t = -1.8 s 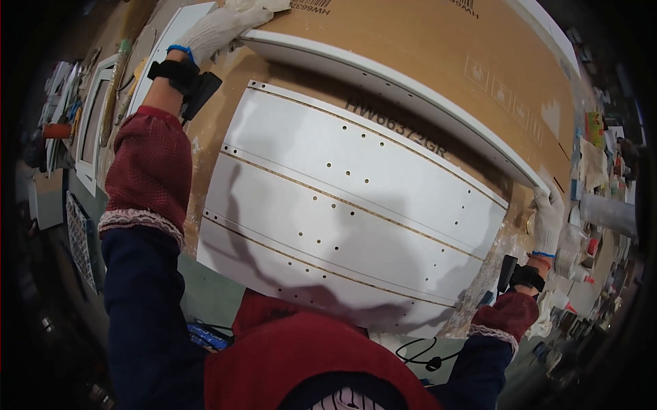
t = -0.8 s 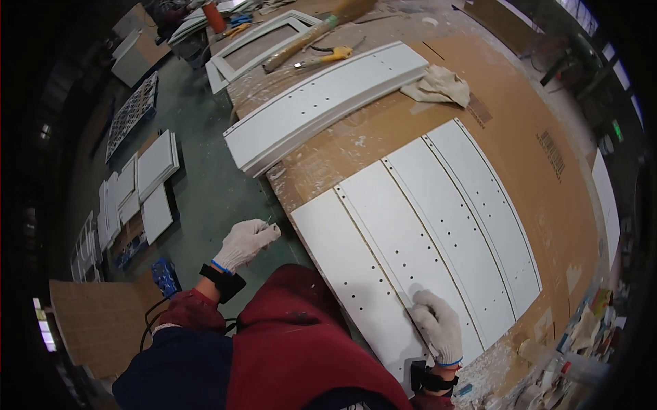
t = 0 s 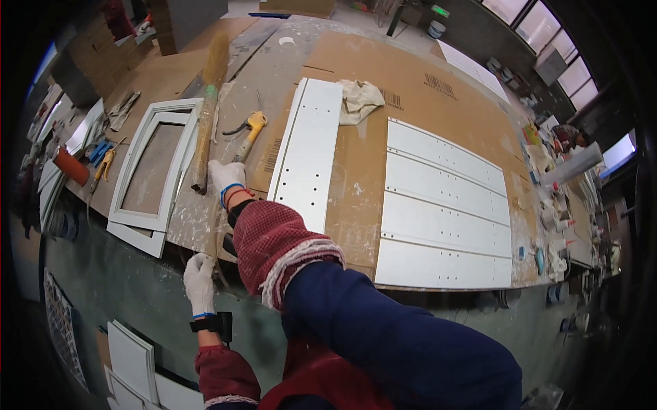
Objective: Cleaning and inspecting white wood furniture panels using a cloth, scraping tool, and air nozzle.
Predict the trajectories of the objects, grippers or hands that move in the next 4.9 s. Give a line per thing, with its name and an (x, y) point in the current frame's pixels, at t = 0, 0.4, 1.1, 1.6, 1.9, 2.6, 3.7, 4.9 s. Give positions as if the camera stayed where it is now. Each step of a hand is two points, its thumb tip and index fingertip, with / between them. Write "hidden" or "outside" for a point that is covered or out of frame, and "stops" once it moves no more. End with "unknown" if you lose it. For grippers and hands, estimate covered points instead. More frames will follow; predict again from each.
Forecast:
yellow air nozzle gun with hose: (253, 128) (231, 98) (558, 311) (528, 324) (508, 286) (519, 287) (435, 364) (246, 144)
left hand: (212, 257)/(208, 257) (216, 273)/(218, 272) (412, 276)/(408, 267) (427, 171)/(431, 147) (429, 177)/(434, 158) (428, 177)/(435, 157) (418, 232)/(413, 210) (207, 341)/(208, 333)
right hand: (217, 165)/(237, 168) (208, 149)/(206, 153) (558, 319)/(564, 298) (517, 336)/(523, 326) (499, 310)/(505, 293) (513, 306)/(518, 295) (419, 370)/(419, 370) (237, 147)/(260, 136)

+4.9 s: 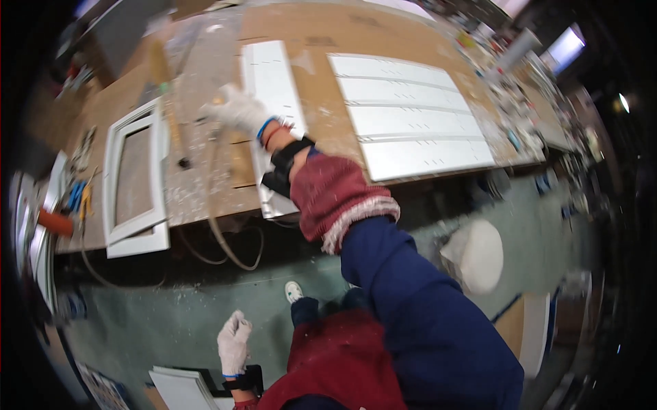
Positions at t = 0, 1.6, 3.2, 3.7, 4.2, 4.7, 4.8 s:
small blue block: hidden hidden hidden (519, 204) (500, 134) stops
left hand: (250, 318)/(247, 311) (485, 254)/(484, 257) unknown
right hand: (214, 106)/(230, 95) (510, 250)/(507, 250) (462, 231)/(457, 224) (527, 208)/(521, 198) (511, 144)/(507, 129) (519, 183)/(512, 178) (518, 176)/(511, 172)

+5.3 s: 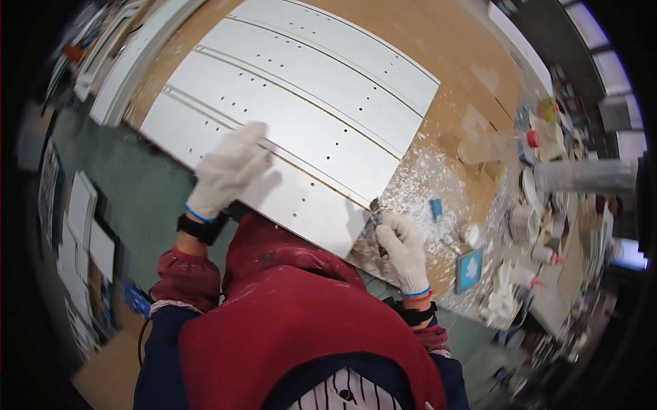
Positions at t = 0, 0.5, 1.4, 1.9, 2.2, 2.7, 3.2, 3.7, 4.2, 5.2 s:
small metal scraper blade: (375, 212) (271, 236) (242, 155) (248, 158) (222, 139) (377, 268) hidden hidden hidden hidden
left hand: (262, 166)/(263, 137) (217, 153)/(233, 106) (218, 153)/(234, 106) (222, 152)/(238, 104) (217, 149)/(234, 104) (212, 149)/(230, 107) (210, 143)/(230, 101) (155, 121)/(163, 106) (139, 129)/(147, 117) (188, 113)/(190, 80)
right hand: (380, 229)/(374, 225) (261, 243)/(273, 228) (231, 171)/(254, 152) (235, 167)/(254, 163) (223, 155)/(228, 150) (387, 257)/(393, 260) (382, 215)/(391, 217) (261, 151)/(276, 148) (281, 149)/(301, 152) (416, 169)/(424, 176)

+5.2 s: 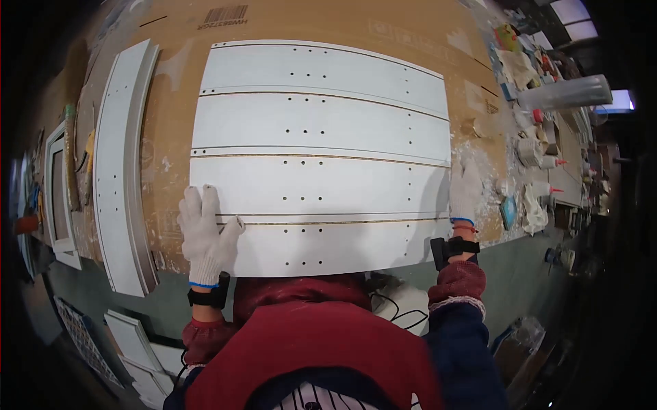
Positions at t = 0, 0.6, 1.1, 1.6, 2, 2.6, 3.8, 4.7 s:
left hand: (235, 223)/(211, 190) (223, 225)/(209, 193) (251, 195)/(240, 157) (265, 126)/(252, 82) (256, 132)/(242, 86) (273, 125)/(256, 86) (272, 130)/(258, 95) (268, 134)/(247, 91)
right hand: (457, 165)/(462, 165) (274, 112)/(280, 103) (190, 131)/(190, 123) (457, 121)/(461, 123) (353, 77)/(353, 70) (397, 55)/(404, 57) (295, 34)/(303, 30) (232, 46)/(240, 40)

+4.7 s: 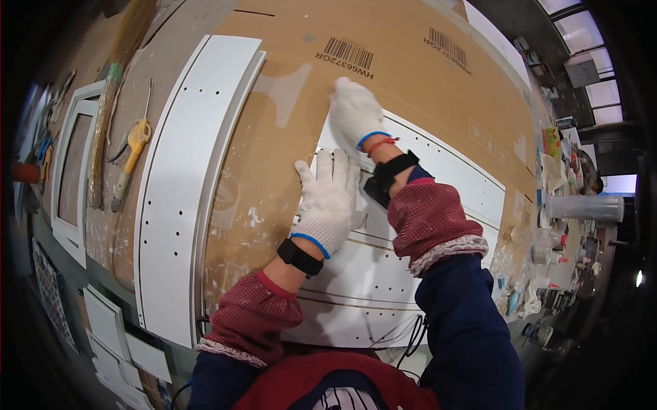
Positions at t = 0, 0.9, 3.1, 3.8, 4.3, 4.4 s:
small metal scraper blade: hidden hidden hidden hidden (334, 318) (365, 308)
left hand: (357, 211)/(350, 160) (346, 214)/(347, 166) (345, 309)/(339, 288) (267, 332)/(256, 334) (217, 361)/(219, 363) (217, 360)/(214, 361)
right hand: (339, 94)/(346, 90) (511, 210)/(514, 210) (403, 171)/(409, 174) (449, 257)/(454, 252) (323, 333)/(325, 317) (357, 323)/(359, 307)

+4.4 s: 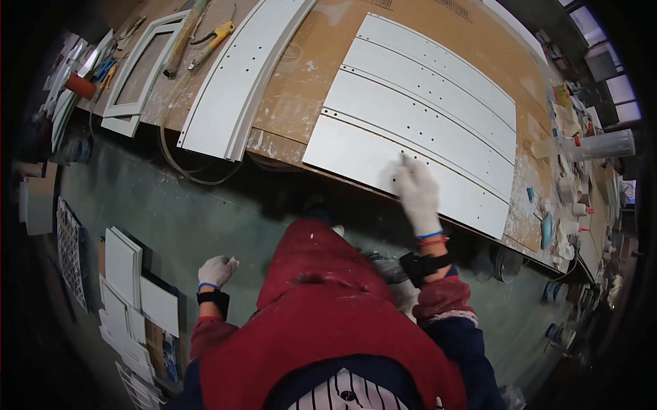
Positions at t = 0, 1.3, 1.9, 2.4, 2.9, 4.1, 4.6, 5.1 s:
small blue block: (530, 194) (530, 194) (522, 195) (530, 221) (555, 217) (552, 232) (553, 234) (496, 255)
small metal scraper blade: (403, 159) (411, 143) (482, 195) (484, 193) (478, 191) (479, 190) (484, 189) (488, 190)
left hand: (238, 251)/(233, 258) (428, 156)/(422, 151) (480, 206)/(481, 182) (481, 205)/(485, 179) (476, 205)/(480, 176) (478, 203)/(479, 175) (485, 202)/(485, 177) (485, 202)/(489, 177)
right hand: (397, 173)/(398, 165) (436, 181)/(448, 158) (522, 199)/(527, 193) (531, 223)/(528, 216) (554, 216)/(559, 212) (554, 230)/(559, 225) (552, 233)/(556, 228) (489, 257)/(500, 250)

